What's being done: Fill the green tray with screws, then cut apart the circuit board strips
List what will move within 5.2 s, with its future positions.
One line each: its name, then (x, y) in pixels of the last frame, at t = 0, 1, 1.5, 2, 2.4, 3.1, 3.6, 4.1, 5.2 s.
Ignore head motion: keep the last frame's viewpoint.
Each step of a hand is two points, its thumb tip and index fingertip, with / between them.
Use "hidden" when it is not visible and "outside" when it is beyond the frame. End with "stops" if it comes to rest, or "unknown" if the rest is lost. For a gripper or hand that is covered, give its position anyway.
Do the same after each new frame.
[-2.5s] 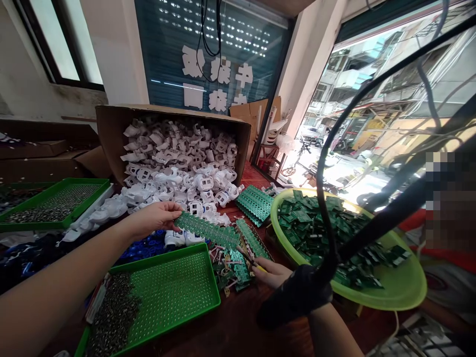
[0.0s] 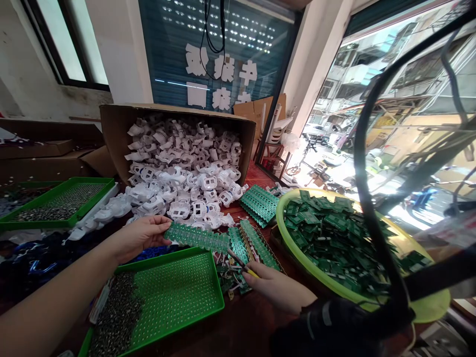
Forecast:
yellow-handled cutting pliers: (245, 267) (249, 263) (246, 265) (242, 267) (247, 264) (243, 267) (235, 279) (237, 267) (238, 266)
green circuit board strip: (197, 237) (202, 231) (199, 232) (200, 236) (198, 227) (191, 228) (196, 231) (199, 240) (206, 237)
left hand: (174, 226)/(170, 225) (177, 221)/(173, 220) (177, 223)/(172, 222) (185, 224)/(181, 226) (185, 217)/(180, 219) (179, 218)/(172, 221) (180, 221)/(175, 226) (190, 226)/(184, 232) (199, 222)/(194, 226)
right hand: (246, 272)/(244, 277) (245, 265)/(241, 267) unknown

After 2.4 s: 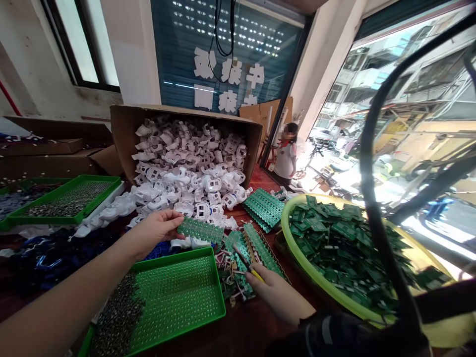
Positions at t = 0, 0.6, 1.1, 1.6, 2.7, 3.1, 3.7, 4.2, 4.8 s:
yellow-handled cutting pliers: (250, 270) (246, 274) (237, 285) (240, 272) (241, 272) (241, 268) stops
green circuit board strip: (201, 230) (194, 230) (199, 234) (202, 244) (209, 240) (220, 239) (216, 238) (223, 237) (222, 239)
left hand: (188, 219)/(184, 220) (182, 220)/(175, 222) (184, 223)/(179, 227) (194, 228)/(187, 234) (203, 224)/(197, 229) (213, 228)/(209, 233) (212, 223)/(205, 229) (218, 227)/(214, 235) (219, 230)/(216, 237)
right hand: (246, 272)/(249, 281) (245, 280)/(248, 287) (240, 292)/(242, 293) (242, 279)/(243, 283) (242, 279)/(244, 285) (243, 274)/(248, 282) (241, 274)/(244, 281) stops

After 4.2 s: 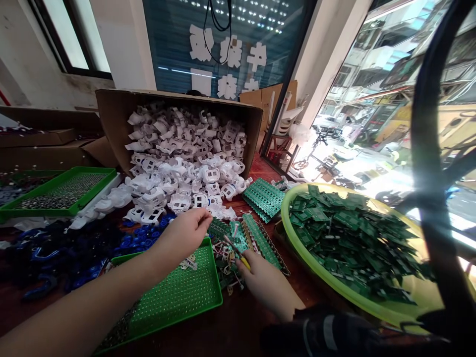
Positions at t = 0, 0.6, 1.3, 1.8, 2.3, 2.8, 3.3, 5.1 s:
yellow-handled cutting pliers: (239, 256) (239, 258) (238, 259) (238, 255) (241, 262) (240, 263) (238, 258) (231, 264)
green circuit board strip: (219, 229) (218, 232) (218, 232) (221, 234) (214, 228) (210, 222) (222, 222) (208, 225)
left hand: (214, 219)/(210, 227) (215, 222)/(212, 229) (215, 219)/(211, 224) (222, 222)/(218, 230) (213, 217)/(207, 221) (207, 213)/(200, 216) (215, 221)/(213, 221) (205, 211)/(201, 217)
right hand: (240, 261)/(244, 269) (238, 264)/(241, 269) (236, 265)/(237, 269) (239, 262)/(241, 269) (238, 262)/(234, 271) (243, 249)/(225, 271) (242, 249)/(220, 264) (232, 270)/(223, 253)

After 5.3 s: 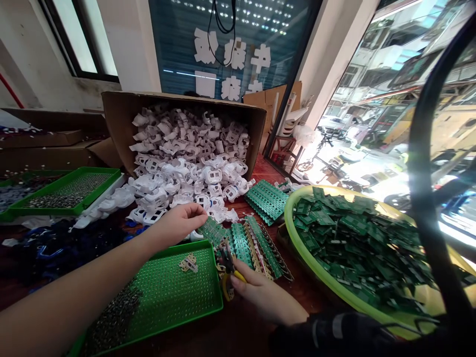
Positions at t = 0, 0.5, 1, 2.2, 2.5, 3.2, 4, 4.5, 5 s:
yellow-handled cutting pliers: (231, 268) (236, 268) (237, 264) (235, 271) (235, 270) (240, 268) stops
green circuit board strip: (213, 231) (218, 234) (219, 236) (218, 233) (218, 236) (222, 237) (225, 234) stops
left hand: (210, 216)/(205, 223) (215, 219)/(211, 224) (214, 223)/(208, 231) (215, 226)/(211, 226) (215, 228)/(213, 227) (216, 229)/(214, 234) (226, 229)/(224, 230) (226, 228)/(224, 236) (224, 230)/(223, 234)
right hand: (230, 278)/(221, 254) (230, 276)/(227, 279) (235, 269)/(244, 281) (237, 273)/(226, 278) (233, 274)/(230, 282) (239, 275)/(242, 285) unknown

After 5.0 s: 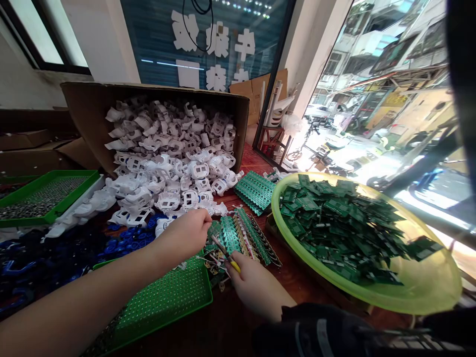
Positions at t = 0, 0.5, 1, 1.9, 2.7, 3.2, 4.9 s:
green circuit board strip: (213, 231) (210, 228) (206, 220) hidden hidden hidden hidden
small circuit board piece: (175, 262) (175, 262) (175, 262) (179, 254) (194, 233) (200, 235) (208, 234)
left hand: (209, 225)/(209, 229) (213, 230)/(210, 230) (205, 221)/(207, 220) (181, 255)/(182, 259) (195, 222)/(192, 228) (200, 223)/(197, 231) (203, 227)/(203, 229)
right hand: (228, 265)/(233, 274) (223, 261)/(228, 274) (229, 259)/(224, 267) (231, 253)/(224, 255) (217, 269)/(215, 274) (219, 262)/(221, 269) (228, 261)/(232, 272)

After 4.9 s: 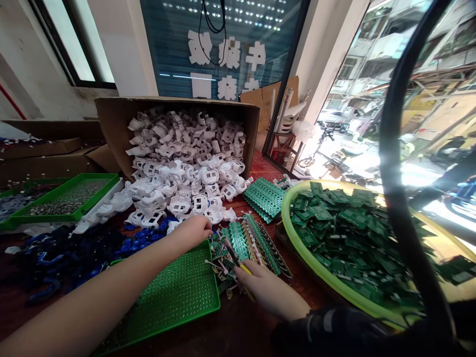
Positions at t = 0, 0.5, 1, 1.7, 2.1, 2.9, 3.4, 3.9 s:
yellow-handled cutting pliers: (238, 264) (247, 264) (272, 238) (282, 246) (259, 253) (247, 251) (244, 251) hidden
green circuit board strip: (265, 245) (265, 245) (253, 232) (233, 208) (222, 207) (216, 207) (208, 209) (212, 212)
left hand: (212, 231)/(212, 233) (239, 217)/(236, 221) unknown
right hand: (236, 266)/(240, 279) (248, 256)/(239, 272) (267, 235)/(262, 237) (276, 253)/(269, 250) (259, 256)/(255, 268) (244, 255)/(252, 268) (243, 257)/(244, 267) unknown

